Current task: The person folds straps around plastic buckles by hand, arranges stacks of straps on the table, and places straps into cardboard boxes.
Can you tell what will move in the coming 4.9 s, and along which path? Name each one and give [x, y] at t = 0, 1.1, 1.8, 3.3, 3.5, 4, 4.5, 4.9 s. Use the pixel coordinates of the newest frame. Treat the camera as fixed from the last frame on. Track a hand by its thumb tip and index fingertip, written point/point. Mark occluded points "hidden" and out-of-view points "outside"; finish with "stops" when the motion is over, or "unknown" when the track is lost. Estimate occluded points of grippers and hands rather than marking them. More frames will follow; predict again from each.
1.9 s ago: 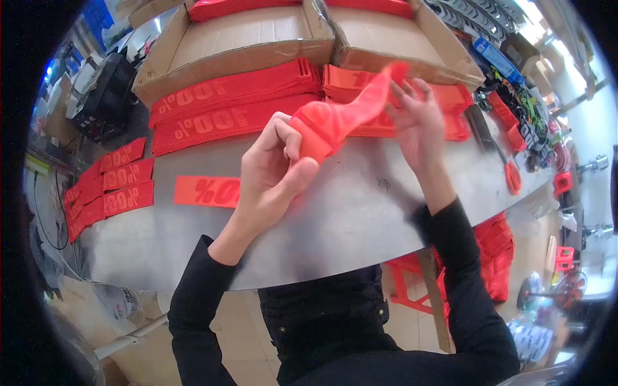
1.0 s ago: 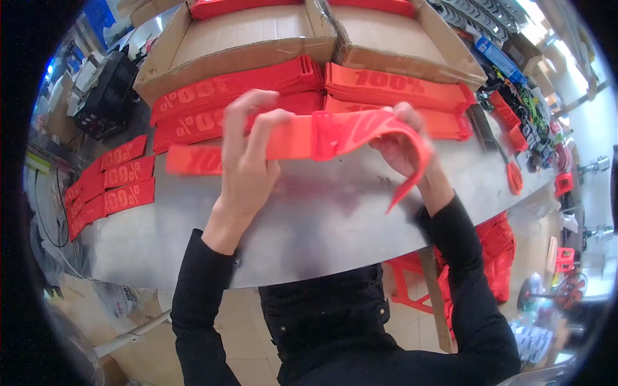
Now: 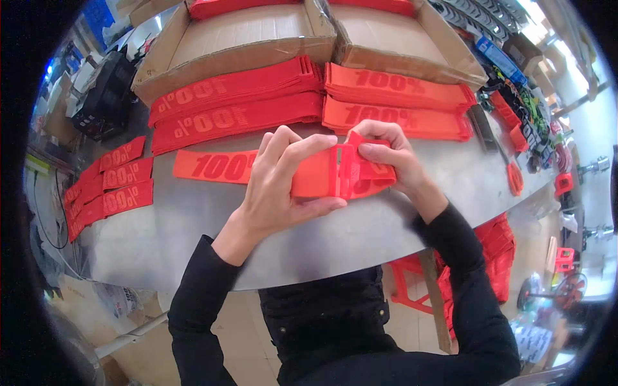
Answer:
red-orange joined 100% strap with buckles: [323, 174] [323, 164] [292, 112] [318, 195] [304, 151] [178, 269] [132, 265] [110, 249]
left hand: [348, 206]/[333, 136] [339, 190]/[337, 138] [292, 131]/[274, 99] [319, 178]/[338, 168] [293, 160]/[310, 138] [117, 259]/[112, 243] [113, 251]/[100, 255] [94, 230]/[81, 234]
right hand: [363, 149]/[348, 141] [339, 172]/[352, 170] [431, 88]/[432, 102] [382, 158]/[374, 158] [468, 108]/[456, 98] [429, 139]/[403, 140] [380, 218]/[353, 232] [382, 133]/[391, 123]

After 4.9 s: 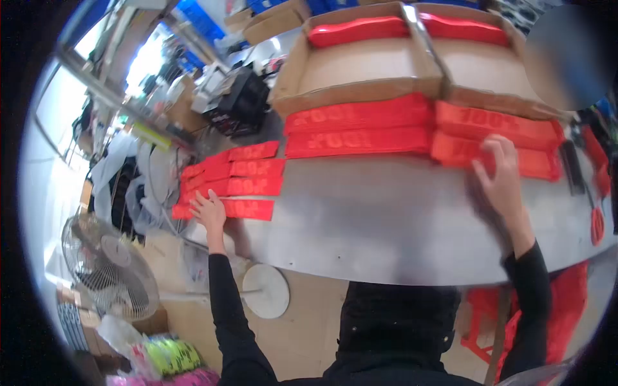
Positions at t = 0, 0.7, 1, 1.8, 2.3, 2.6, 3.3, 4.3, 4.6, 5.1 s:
red-orange joined 100% strap with buckles: [227, 208] [234, 192] stops
red 100% strap with buckle: [357, 141] [382, 131] [387, 125] [360, 124] [365, 156] [365, 156] [369, 162] [349, 160] [345, 158] [343, 158]
orange 100% strap with buckle: [488, 154] [477, 147] [476, 136] [453, 165] [467, 174] [463, 174] [455, 177] [438, 154] [447, 154] [449, 153]
left hand: [215, 191]/[199, 191] [389, 139]/[384, 124] [380, 133]/[382, 112] [376, 123]/[366, 107] [435, 185]/[426, 131] [434, 186]/[424, 132] [431, 188]/[423, 137] [406, 165]/[400, 143] [402, 163]/[396, 141] [400, 162]/[393, 140]
right hand: [481, 157]/[489, 149] [474, 159]/[479, 140] [475, 150]/[481, 125] [449, 158]/[440, 154] [453, 163]/[441, 153] [453, 160]/[441, 150] [451, 165]/[442, 159] [491, 149]/[479, 144] [506, 150]/[491, 141] [515, 149]/[502, 140]

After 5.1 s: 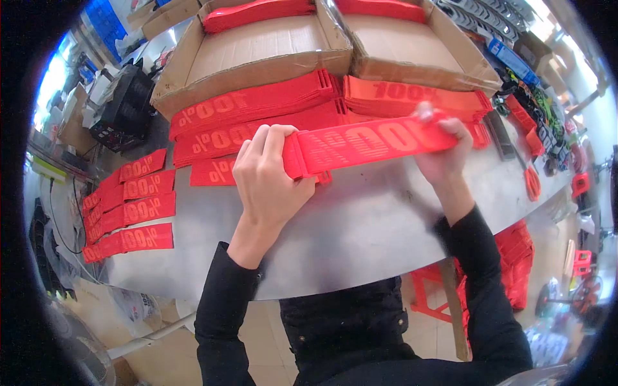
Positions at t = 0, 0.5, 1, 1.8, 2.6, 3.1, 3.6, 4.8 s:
red 100% strap with buckle: [230, 172] [246, 164] [252, 180] [254, 180] [229, 178] [204, 178] [225, 183] [334, 164]
orange 100% strap with buckle: [372, 142] [372, 147] [358, 200] [361, 196] [333, 172] [317, 177] [363, 155] [239, 106]
left hand: [306, 158]/[293, 134] [336, 181]/[319, 157] [327, 180]/[330, 166] [328, 184]/[341, 174] [295, 153]/[303, 148] [260, 138]/[261, 129] [324, 176]/[317, 140] [248, 134]/[244, 91]
right hand: [447, 125]/[431, 116] [432, 102]/[408, 94] [358, 179]/[353, 183] [361, 171]/[355, 171] [364, 187]/[361, 182] [391, 219]/[385, 220] [429, 119]/[431, 145] [369, 191]/[345, 141]

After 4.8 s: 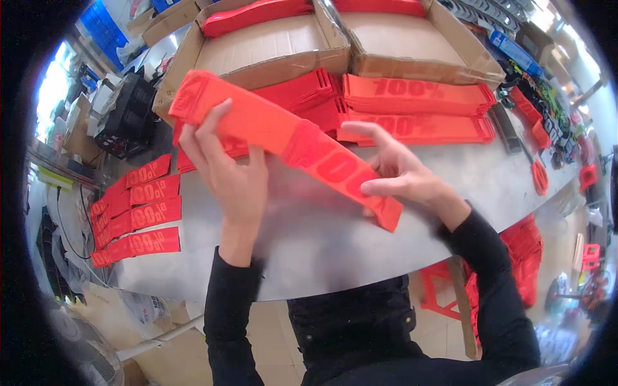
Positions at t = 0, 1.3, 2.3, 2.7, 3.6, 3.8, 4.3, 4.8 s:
red 100% strap with buckle: [333, 164] [382, 178] [370, 177] [358, 170] [374, 187] [373, 199] [374, 199] [349, 152]
orange 100% strap with buckle: [237, 111] [265, 182] [258, 183] [252, 182] [237, 190] [247, 195] [242, 201] [227, 197]
left hand: [247, 138]/[240, 96] [363, 224]/[339, 147] [361, 199]/[344, 148] [355, 190]/[341, 149] [317, 169]/[319, 153] [328, 178]/[337, 162] [338, 189]/[352, 176] [219, 193]/[216, 178]
right hand: [369, 190]/[344, 141] [382, 150]/[370, 147] [364, 174]/[370, 169] [368, 162]/[385, 167] [382, 158]/[376, 161] [364, 179]/[363, 187] [375, 157]/[353, 152] [465, 114]/[458, 101]

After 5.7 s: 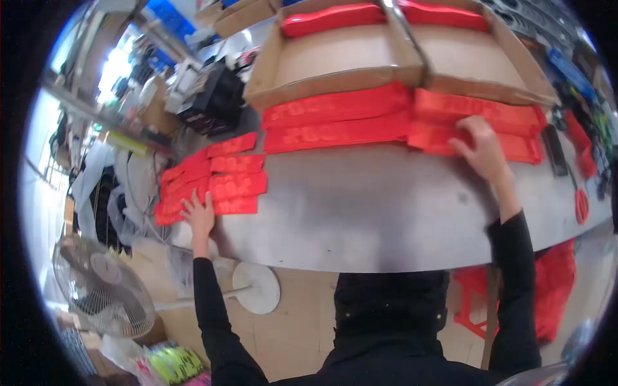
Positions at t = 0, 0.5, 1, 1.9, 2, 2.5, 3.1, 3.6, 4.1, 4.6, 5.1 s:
orange 100% strap with buckle: [183, 198] [189, 184] stops
red 100% strap with buckle: [333, 133] [329, 134] [350, 133] [330, 161] [330, 161] [334, 164] [337, 164] [313, 163] [296, 159] [307, 161] [317, 154]
orange 100% strap with buckle: [459, 141] [452, 137] [429, 172] [430, 174] [431, 174] [429, 173] [425, 171] [417, 148] [422, 140] [417, 142] [417, 162]
left hand: [212, 198]/[197, 187] [380, 133]/[377, 116] [351, 117]/[354, 104] [410, 175]/[395, 130] [410, 175]/[393, 129] [411, 172]/[392, 127] [412, 176]/[406, 132] [382, 158]/[378, 135] [367, 149]/[361, 131] [377, 142]/[361, 132] [382, 163]/[388, 149]
right hand: [456, 140]/[462, 125] [453, 142]/[460, 128] [415, 171]/[416, 150] [419, 145]/[409, 142] [419, 143]/[409, 139] [415, 146]/[407, 142] [417, 151]/[408, 145] [462, 137]/[443, 125] [489, 133]/[475, 123] [478, 121]/[463, 113] [431, 154]/[422, 149]

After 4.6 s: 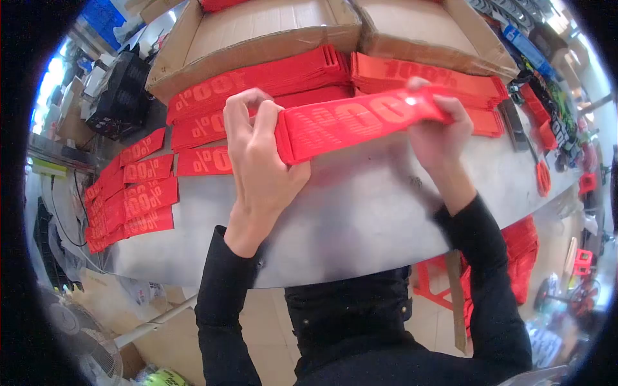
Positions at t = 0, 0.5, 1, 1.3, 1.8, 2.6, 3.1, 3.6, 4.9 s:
red 100% strap with buckle: [220, 161] [231, 149] [248, 175] [249, 173] [231, 171] [227, 178] [311, 199] [350, 111] [392, 168]
orange 100% strap with buckle: [359, 120] [361, 146] [367, 168] [369, 175] [392, 114] [388, 114] [304, 76] [239, 102] [262, 169]
left hand: [305, 125]/[281, 115] [314, 151]/[321, 134] [327, 158]/[341, 143] [332, 162]/[347, 152] [311, 151]/[321, 137] [339, 153]/[324, 107] [282, 155]/[288, 91] [225, 116]/[206, 88] [378, 191]/[355, 115]
right hand: [438, 89]/[418, 79] [380, 135]/[367, 129] [366, 146]/[356, 145] [367, 145]/[353, 141] [480, 88]/[468, 79] [487, 82]/[472, 80] [411, 86]/[403, 68] [438, 141]/[388, 102] [390, 148]/[371, 135]

